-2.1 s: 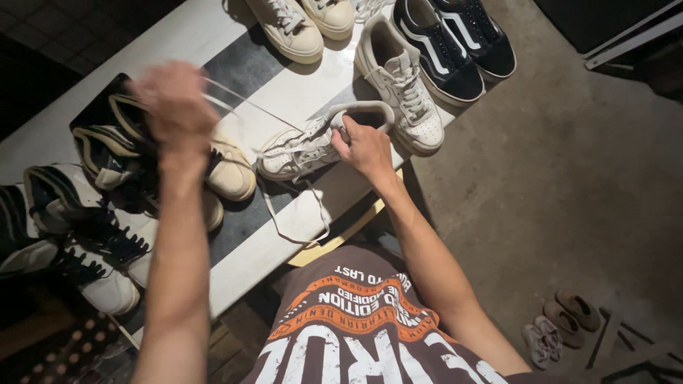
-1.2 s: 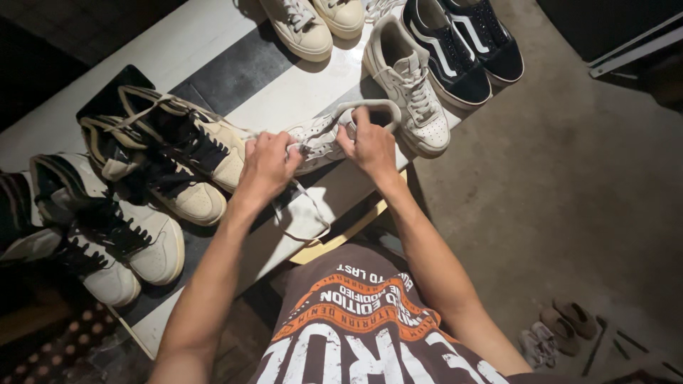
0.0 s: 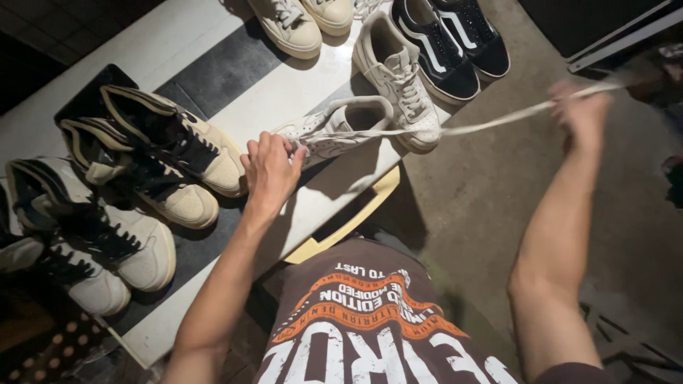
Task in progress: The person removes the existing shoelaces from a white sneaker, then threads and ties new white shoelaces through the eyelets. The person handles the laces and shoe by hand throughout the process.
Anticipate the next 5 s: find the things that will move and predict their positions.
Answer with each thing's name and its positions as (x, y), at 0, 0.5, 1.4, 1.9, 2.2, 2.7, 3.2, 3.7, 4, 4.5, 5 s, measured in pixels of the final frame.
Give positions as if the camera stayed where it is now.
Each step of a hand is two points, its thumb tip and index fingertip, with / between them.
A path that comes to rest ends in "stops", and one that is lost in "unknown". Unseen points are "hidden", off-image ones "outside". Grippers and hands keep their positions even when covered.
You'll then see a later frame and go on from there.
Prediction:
white shoelace: (448, 131) (357, 139) (336, 133) (340, 133) (341, 108) (336, 114) (337, 114) (339, 114) (327, 130) (324, 137) (321, 147)
left hand: (303, 152)/(288, 152) (297, 152)/(289, 155) (306, 148)/(301, 146) (298, 155)/(297, 150) (297, 155)/(298, 155) (304, 152)/(297, 154) (316, 157)/(307, 148) (311, 155)/(304, 150) (314, 165)/(308, 161) (326, 164)/(307, 148) (324, 163)/(323, 164)
right hand: (557, 81)/(565, 91) (352, 175)/(351, 164) (344, 139)/(357, 127) (367, 130)/(372, 123) (365, 95)/(374, 36) (332, 146)/(342, 123) (334, 145)/(344, 119) (334, 144)/(343, 120) (334, 144)/(346, 121) (335, 145)/(345, 120) (336, 146)/(349, 128)

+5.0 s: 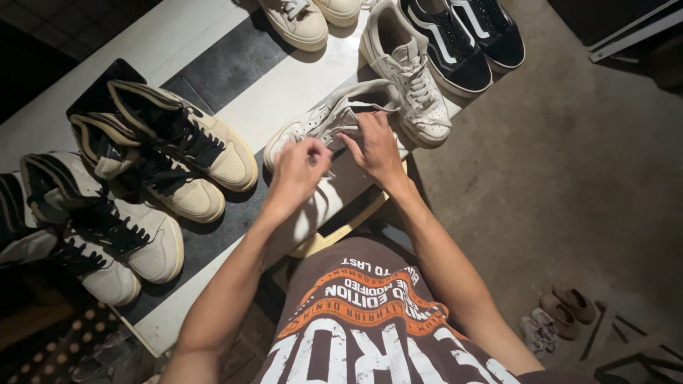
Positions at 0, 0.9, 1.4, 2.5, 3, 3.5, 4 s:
left hand: (328, 155)/(326, 156) (321, 151)/(312, 149) (366, 179)/(358, 166) (305, 133)/(298, 126) (310, 136)/(304, 132) (304, 133)/(298, 132) (305, 127)/(299, 128)

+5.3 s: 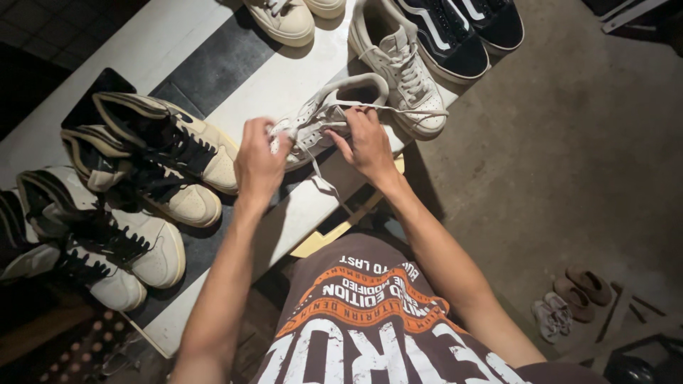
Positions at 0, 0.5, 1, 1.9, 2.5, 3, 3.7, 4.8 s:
white shoelace: (305, 134) (303, 137) (302, 129) (298, 128) (290, 124) (303, 135) (281, 129) (317, 152)
left hand: (284, 136)/(272, 127) (291, 124)/(286, 126) (156, 81)/(161, 86) (269, 113)/(254, 106) (201, 82)/(210, 87) (292, 121)/(286, 110) (155, 24)/(165, 37) (290, 131)/(281, 137)
right hand: (329, 133)/(343, 115) (329, 134)/(342, 113) (332, 131)/(344, 110) (332, 131)/(342, 115) (332, 131)/(344, 113) (331, 130)/(343, 116) (330, 128)/(341, 104) (368, 165)/(365, 160)

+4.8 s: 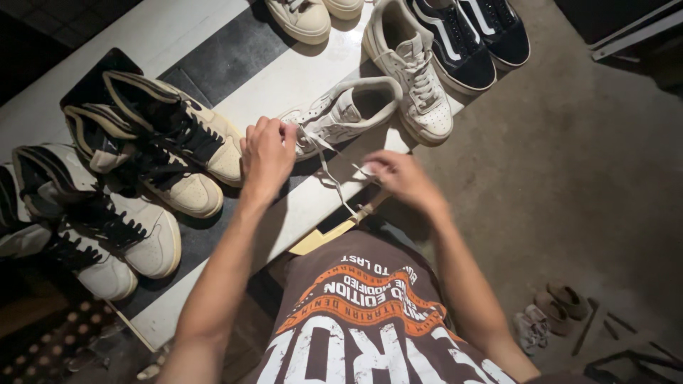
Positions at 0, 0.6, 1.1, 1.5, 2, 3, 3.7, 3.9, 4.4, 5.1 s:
white low-top sneaker: (336, 117) (320, 116) (322, 116) (327, 113) (325, 118) (324, 125) (323, 124) (318, 123) (317, 128) (310, 139)
white shoelace: (323, 153) (351, 124) (391, 106) (360, 115) (346, 116) (277, 137) (263, 156) (254, 160) (224, 192) (165, 222)
left hand: (297, 129)/(287, 135) (291, 129)/(278, 139) (292, 129)/(280, 140) (295, 134)/(283, 147) (292, 138)/(285, 141) (172, 156)/(165, 163) (199, 189)/(194, 182) (208, 206)/(208, 203) (158, 254)/(161, 249) outside
right hand: (373, 168)/(369, 163) (440, 107)/(430, 98) (473, 75)/(468, 73) (361, 134)/(366, 115) (331, 141)/(337, 112) (340, 133)/(346, 122) (340, 127)/(347, 114) (338, 127)/(344, 113) (339, 129)/(343, 117) (336, 139)/(336, 134)

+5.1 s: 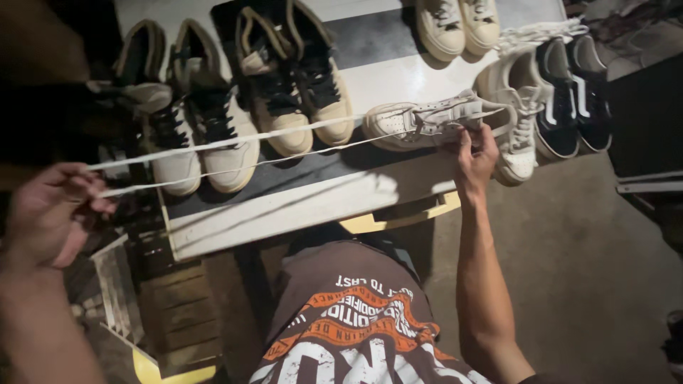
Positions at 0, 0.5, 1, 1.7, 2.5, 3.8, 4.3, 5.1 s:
white low-top sneaker: (438, 122) (641, 222) (618, 310) (574, 284) (639, 285) (497, 176) (516, 156) outside
white shoelace: (277, 145) (430, 153) (589, 212) (512, 144) hidden (534, 34) (534, 102) (611, 210)
left hand: (80, 185)/(81, 185) (296, 97)/(299, 98) (543, 122)/(530, 129) (458, 13)/(462, 11) (472, 45)/(463, 43) (541, 16)/(563, 4) (609, 55)/(638, 44) outside/(675, 179)
right hand: (464, 129)/(464, 125) (621, 236)/(636, 235) (607, 321)/(612, 327) (573, 291)/(576, 291) (623, 294)/(629, 291) (488, 167)/(495, 160) (508, 144)/(507, 133) outside/(671, 193)

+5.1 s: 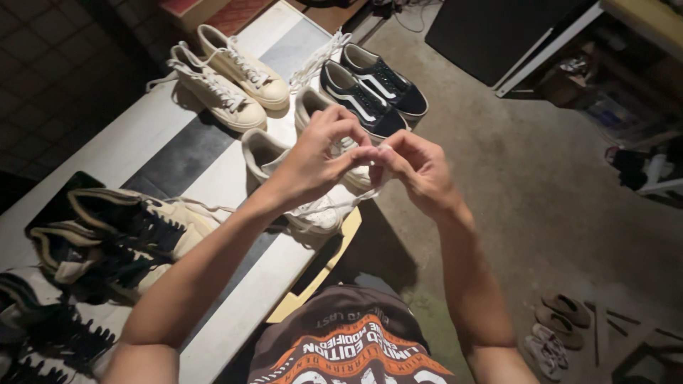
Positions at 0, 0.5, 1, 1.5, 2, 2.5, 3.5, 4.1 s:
white shoelace: (336, 205) (354, 206) (370, 228) (357, 211) (309, 188) (245, 130) (268, 74) (300, 60)
left hand: (372, 155)/(363, 150) (403, 167)/(394, 157) (388, 178)/(382, 181) (367, 180)/(374, 193) (296, 162)/(304, 174) (192, 154)/(197, 174) (68, 159)/(85, 177) (80, 101)/(95, 111)
right hand: (385, 154)/(377, 157) (413, 153)/(408, 146) (393, 186)/(384, 185) (388, 177)/(381, 184) (356, 165)/(349, 176) (307, 80)/(301, 90) outside/(437, 4) (486, 8)/(484, 22)

